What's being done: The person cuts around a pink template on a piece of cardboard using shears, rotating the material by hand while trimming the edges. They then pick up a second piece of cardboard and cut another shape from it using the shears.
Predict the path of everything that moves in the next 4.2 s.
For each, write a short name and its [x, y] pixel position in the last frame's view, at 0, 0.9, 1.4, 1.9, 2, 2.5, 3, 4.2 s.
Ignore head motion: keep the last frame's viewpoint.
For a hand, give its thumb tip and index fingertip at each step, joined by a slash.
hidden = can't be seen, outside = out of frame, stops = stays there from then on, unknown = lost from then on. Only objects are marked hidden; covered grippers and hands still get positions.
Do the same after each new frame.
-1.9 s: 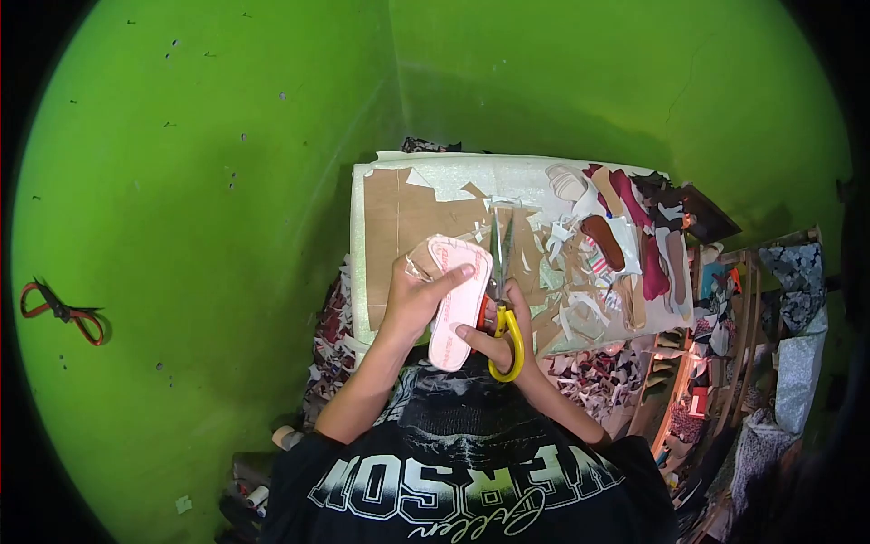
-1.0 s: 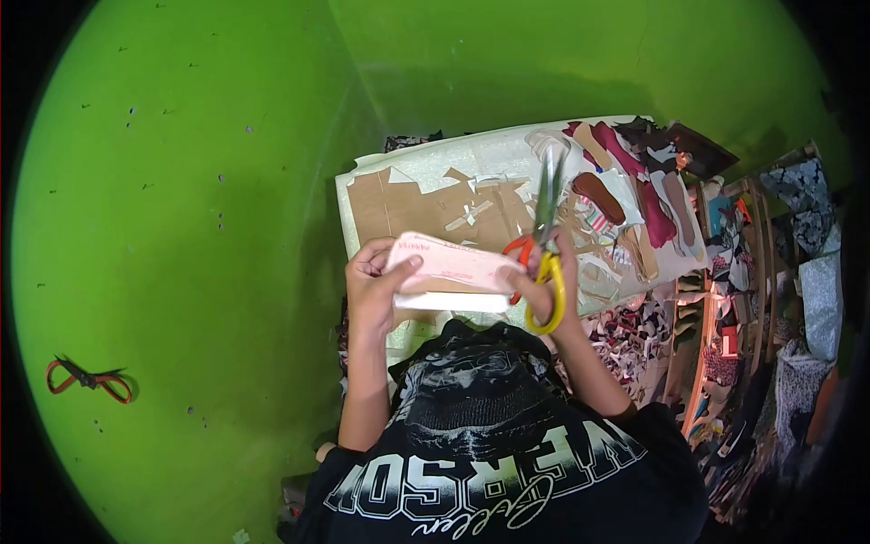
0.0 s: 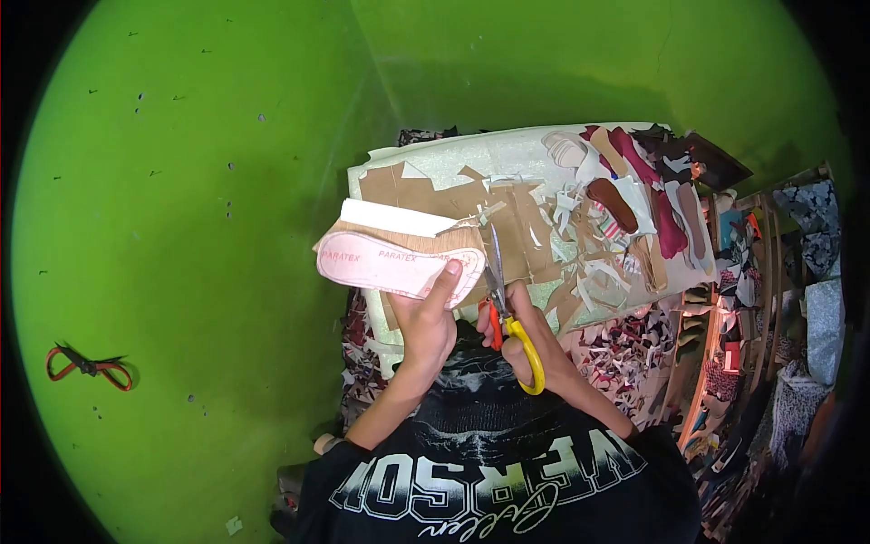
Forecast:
pink insole template: [398, 268] [408, 281] [405, 262] [427, 241] [431, 236] [440, 236] [447, 243] [453, 259]
tan cardboard piece: [402, 238] [408, 251] [415, 235] [446, 223] [452, 222] [467, 226] [473, 233] [477, 254]
left hand: [453, 264]/[424, 239] [464, 271]/[433, 246] [460, 271]/[440, 245] [469, 278]/[444, 233] [468, 277]/[445, 232] [470, 282]/[451, 228] [475, 293]/[460, 238] [481, 300]/[477, 269]
right hand: [487, 339]/[502, 312] [498, 325]/[507, 314] [506, 339]/[525, 316] [510, 366]/[532, 318] [511, 370]/[531, 320] [507, 355]/[524, 329] [493, 352]/[515, 315] [473, 343]/[477, 274]

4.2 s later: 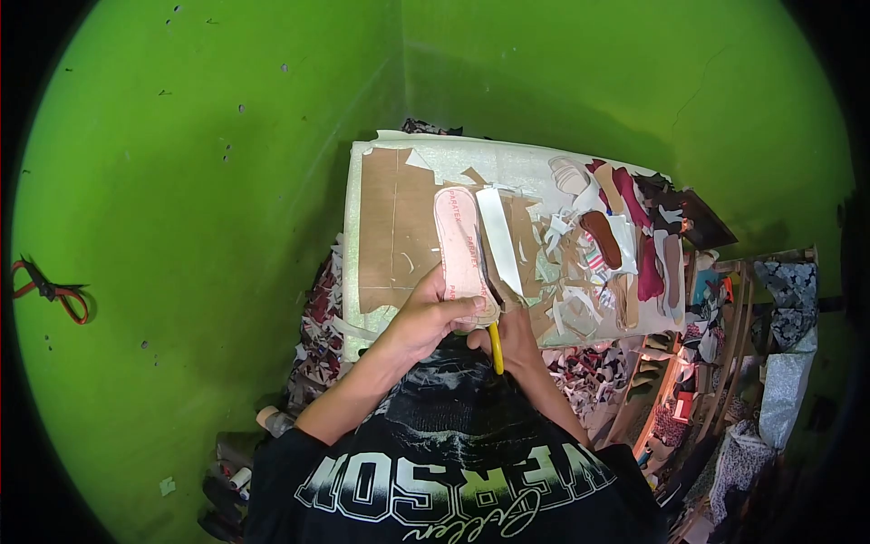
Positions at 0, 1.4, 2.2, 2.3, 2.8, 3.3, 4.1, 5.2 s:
pink insole template: [462, 254] [477, 292] [450, 321] [446, 319] [443, 315] [453, 312] [449, 318] [434, 333]
tan cardboard piece: [487, 254] [485, 296] [483, 251] [487, 250] [475, 312] [479, 316] [470, 325] [445, 343]
shears with yellow and orange handles: [491, 307] [516, 275] [532, 273] [529, 273] [503, 298] [494, 313] [493, 308] [522, 316]
left hand: [483, 301]/[483, 269] [482, 343]/[496, 296] [480, 281]/[480, 265] [478, 271]/[480, 258] [464, 253]/[465, 244] [470, 254]/[468, 249] [469, 261]/[473, 247] [487, 294]/[494, 287]
right hand: [459, 342]/[476, 275] [495, 305]/[511, 286] [483, 300]/[510, 269] [480, 302]/[507, 269] [480, 334]/[497, 294] [481, 351]/[494, 312] [486, 345]/[504, 314] [511, 364]/[533, 317]

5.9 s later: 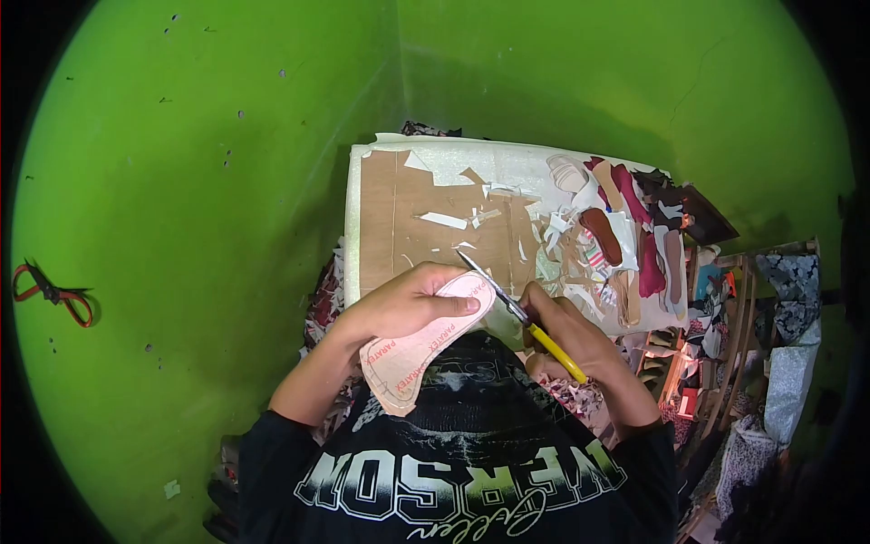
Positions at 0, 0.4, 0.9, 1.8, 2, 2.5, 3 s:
pink insole template: [426, 337] [420, 333] [414, 262] [465, 303] [482, 291] [473, 275] [473, 275]
tan cardboard piece: [426, 344] [410, 343] [424, 268] [440, 281] [418, 279] [484, 313] [551, 336]
shears with yellow and orange handles: [521, 316] [525, 319] [480, 288] [496, 310] stops
left hand: [481, 307]/[488, 304] [468, 317]/[472, 315] [406, 227]/[411, 220] [409, 288]/[423, 288] [389, 293]/[402, 288] [462, 336]/[471, 333] [551, 323]/[547, 318]
right hand: [509, 370]/[529, 311] [519, 378]/[537, 316] [480, 300]/[494, 284] [481, 296]/[483, 271] [491, 286]/[505, 256] [498, 295]/[494, 294] [557, 320]/[557, 314]

